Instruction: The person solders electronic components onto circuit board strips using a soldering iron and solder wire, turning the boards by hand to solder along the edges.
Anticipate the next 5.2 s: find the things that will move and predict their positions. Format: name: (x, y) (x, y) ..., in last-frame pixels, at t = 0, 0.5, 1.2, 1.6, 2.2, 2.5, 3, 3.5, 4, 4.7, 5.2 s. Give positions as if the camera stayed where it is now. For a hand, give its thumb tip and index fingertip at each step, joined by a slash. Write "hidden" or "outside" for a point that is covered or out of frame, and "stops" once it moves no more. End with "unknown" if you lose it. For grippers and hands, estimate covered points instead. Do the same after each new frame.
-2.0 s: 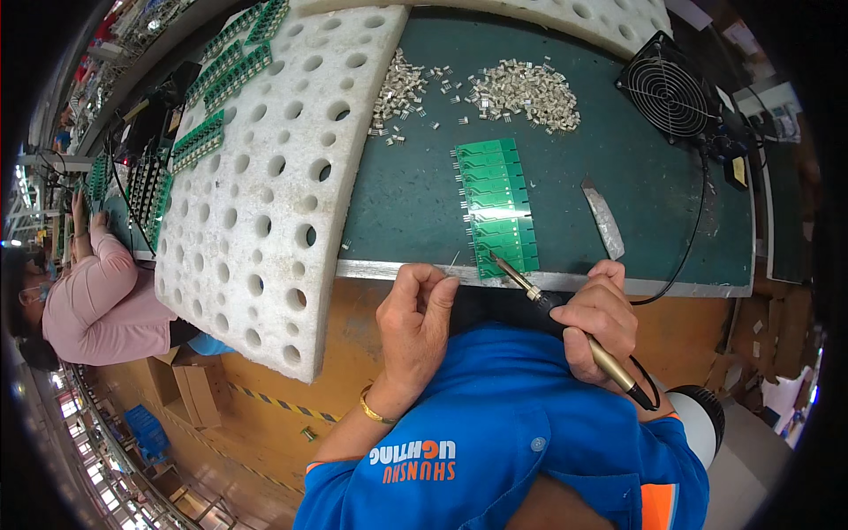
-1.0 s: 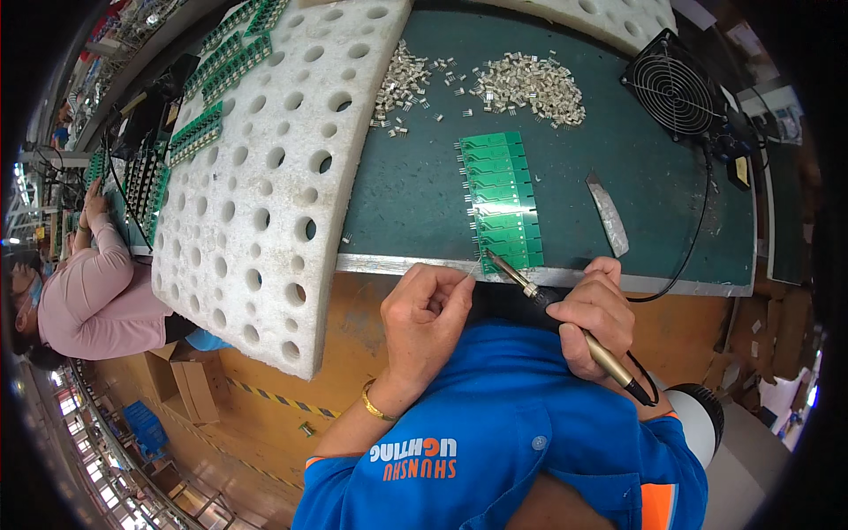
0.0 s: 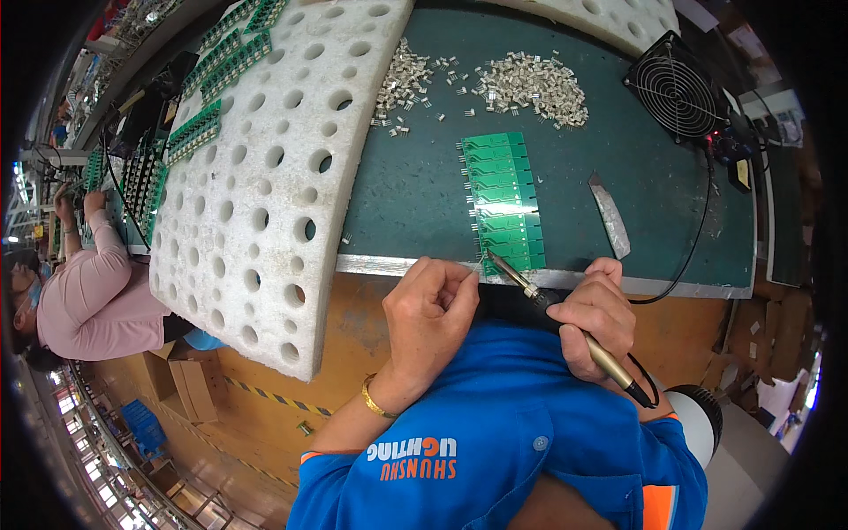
gold and black soldering iron: (564, 318) (562, 321) (561, 325) (562, 325) (566, 327) (566, 329) (563, 328) (563, 329) (563, 330) (562, 335) (561, 337)

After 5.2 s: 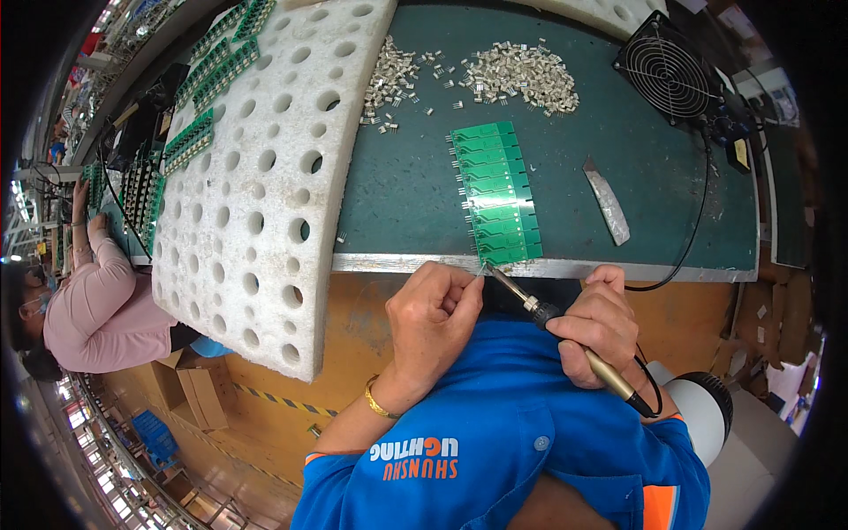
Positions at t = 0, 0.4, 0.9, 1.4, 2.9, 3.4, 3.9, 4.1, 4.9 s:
green circuit board strip: (497, 193) (497, 193) (497, 193) (497, 193) (497, 193) (496, 193) (498, 193) (498, 191) (470, 98)
gold and black soldering iron: (562, 327) (562, 327) (566, 327) (564, 321) (570, 265) (556, 228) (554, 229) (553, 227) (560, 82)
thin solder wire: (482, 270) (482, 271) (479, 271) (479, 268) (452, 262) (455, 240) (458, 218) (468, 206) (451, 123)
left hand: (474, 280)/(467, 285) (476, 281)/(469, 284) (474, 281)/(467, 285) (472, 278)/(465, 281) (449, 272)/(443, 278) (463, 255)/(467, 233) (476, 232)/(484, 238) (479, 222)/(477, 244) (477, 144)/(489, 160)
right hand: (555, 336)/(554, 324) (555, 337)/(553, 324) (550, 360)/(556, 324) (554, 336)/(556, 317) (548, 306)/(557, 269) (525, 253)/(531, 232) (522, 255)/(531, 238) (523, 254)/(531, 237) (515, 109)/(533, 80)

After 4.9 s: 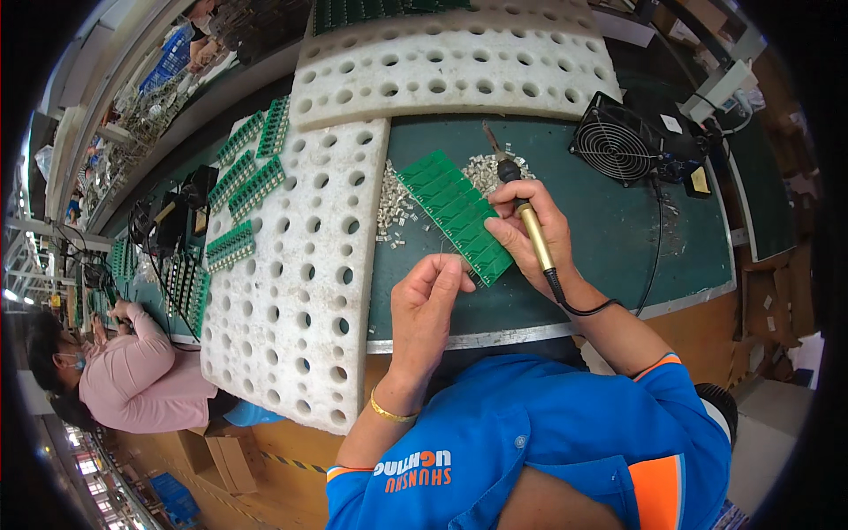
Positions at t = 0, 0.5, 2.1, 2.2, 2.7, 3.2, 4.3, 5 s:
green circuit board strip: (454, 216) (441, 210) (448, 217) (449, 217) (455, 219) (456, 219) (481, 230) (513, 220)
gold and black soldering iron: (518, 195) (499, 188) (506, 193) (505, 194) (510, 195) (514, 195) (542, 228) (562, 186)
left hand: (460, 262)/(470, 269) (454, 255)/(462, 257) (460, 258)/(466, 260) (461, 260)/(465, 261) (466, 267)/(469, 267) (463, 267)/(469, 266) (447, 269)/(458, 272) (476, 266)/(466, 246)
right hand: (487, 223)/(497, 198) (475, 214)/(480, 191) (481, 220)/(486, 200) (481, 221)/(487, 201) (485, 220)/(493, 201) (488, 220)/(496, 201) (530, 248)/(526, 232) (540, 207)/(547, 188)

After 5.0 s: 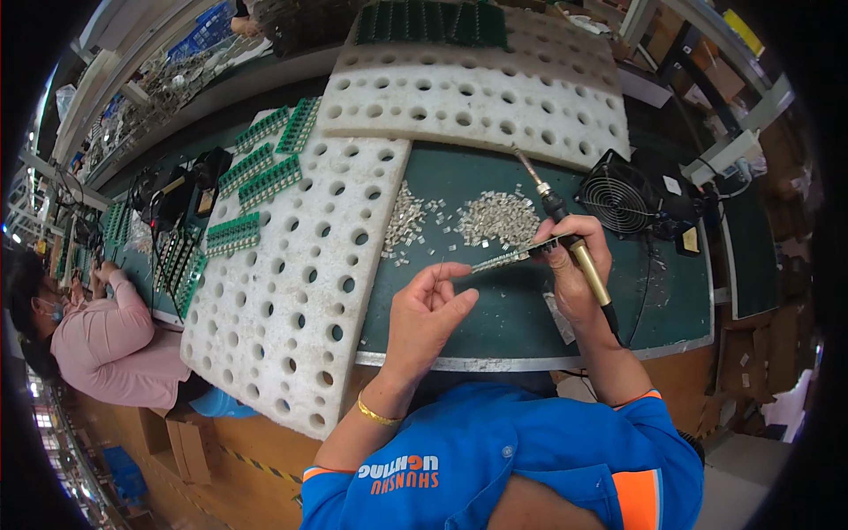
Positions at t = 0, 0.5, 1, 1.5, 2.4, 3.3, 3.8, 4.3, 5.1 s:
green circuit board strip: (514, 256) (545, 252) (543, 243) (524, 234) (489, 228) (485, 230) (486, 229) (495, 219) (490, 236)
gold and black soldering iron: (566, 231) (570, 212) (560, 203) (544, 190) (500, 184) (493, 185) (497, 183) (509, 183) (523, 209)
left hand: (475, 294)/(468, 274) (510, 311)/(500, 281) (523, 309)/(511, 279) (515, 321)/(502, 271) (484, 316)/(471, 271) (478, 316)/(468, 273) (474, 311)/(462, 272) (471, 302)/(459, 270) (435, 288)/(427, 266)
right hand: (544, 247)/(552, 231) (568, 226)/(564, 200) (562, 212)/(554, 187) (544, 193)/(537, 172) (498, 184)/(489, 164) (490, 188)/(483, 166) (494, 184)/(485, 166) (507, 184)/(500, 163) (527, 216)/(528, 204)

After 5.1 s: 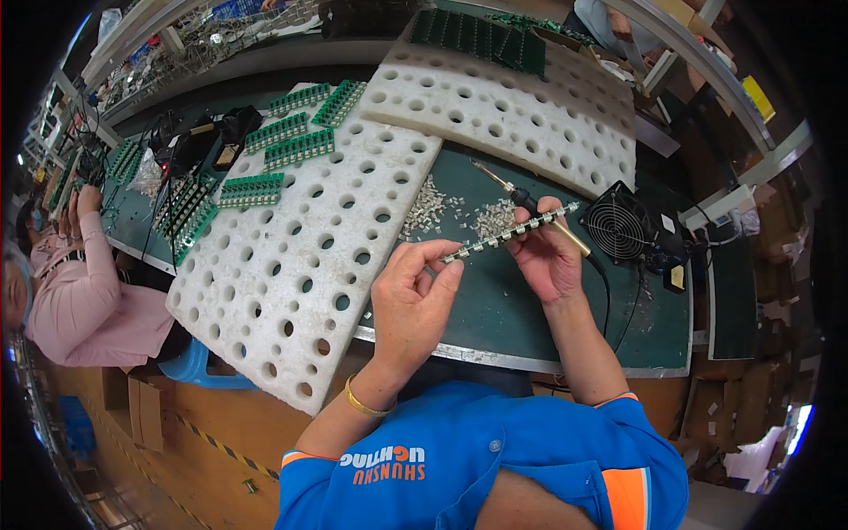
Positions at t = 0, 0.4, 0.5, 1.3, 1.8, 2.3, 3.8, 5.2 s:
green circuit board strip: (511, 232) (508, 250) (509, 253) (498, 281) (495, 283) (489, 296) (447, 351) (448, 351)
gold and black soldering iron: (542, 215) (549, 230) (550, 233) (566, 303) (555, 315) (544, 330) (503, 368) (501, 363)
left hand: (456, 269)/(452, 247) (446, 266)/(444, 247) (445, 266)/(443, 246) (457, 272)/(460, 262) (464, 278)/(464, 274) (461, 292)/(459, 287) (425, 360)/(423, 355) (425, 360)/(425, 356)
right hand: (545, 221)/(545, 212) (548, 250)/(551, 232) (550, 257)/(554, 237) (522, 323)/(537, 318) (523, 329)/(526, 326) (516, 344)/(517, 338) (508, 383)/(496, 370) (507, 374)/(492, 364)

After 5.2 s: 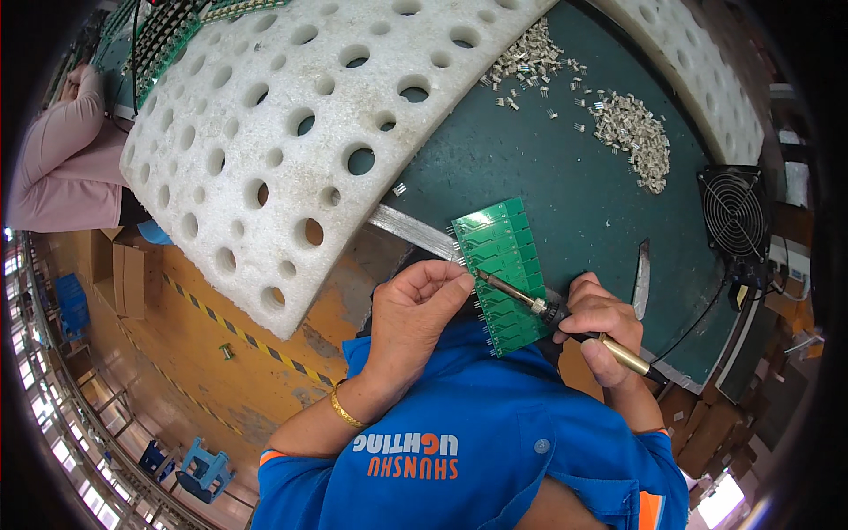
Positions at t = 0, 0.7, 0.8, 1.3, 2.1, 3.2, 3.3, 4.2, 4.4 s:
gold and black soldering iron: (578, 327) (579, 328) (580, 328) (568, 338) (567, 340) (587, 334) (595, 337) (566, 293) (568, 292)
left hand: (469, 279)/(468, 270) (468, 279)/(470, 270) (468, 279)/(470, 270) (467, 280)/(469, 270) (465, 281)/(467, 272) (463, 280)/(463, 273) (462, 279)/(462, 272) (485, 277)/(483, 271) (492, 280)/(489, 268)
right hand: (582, 349)/(564, 322) (580, 350)/(564, 324) (582, 348)/(564, 324) (566, 355)/(556, 335) (564, 345)/(553, 338) (581, 354)/(574, 340) (589, 357)/(584, 340) (533, 336)/(547, 285) (536, 332)/(549, 285)

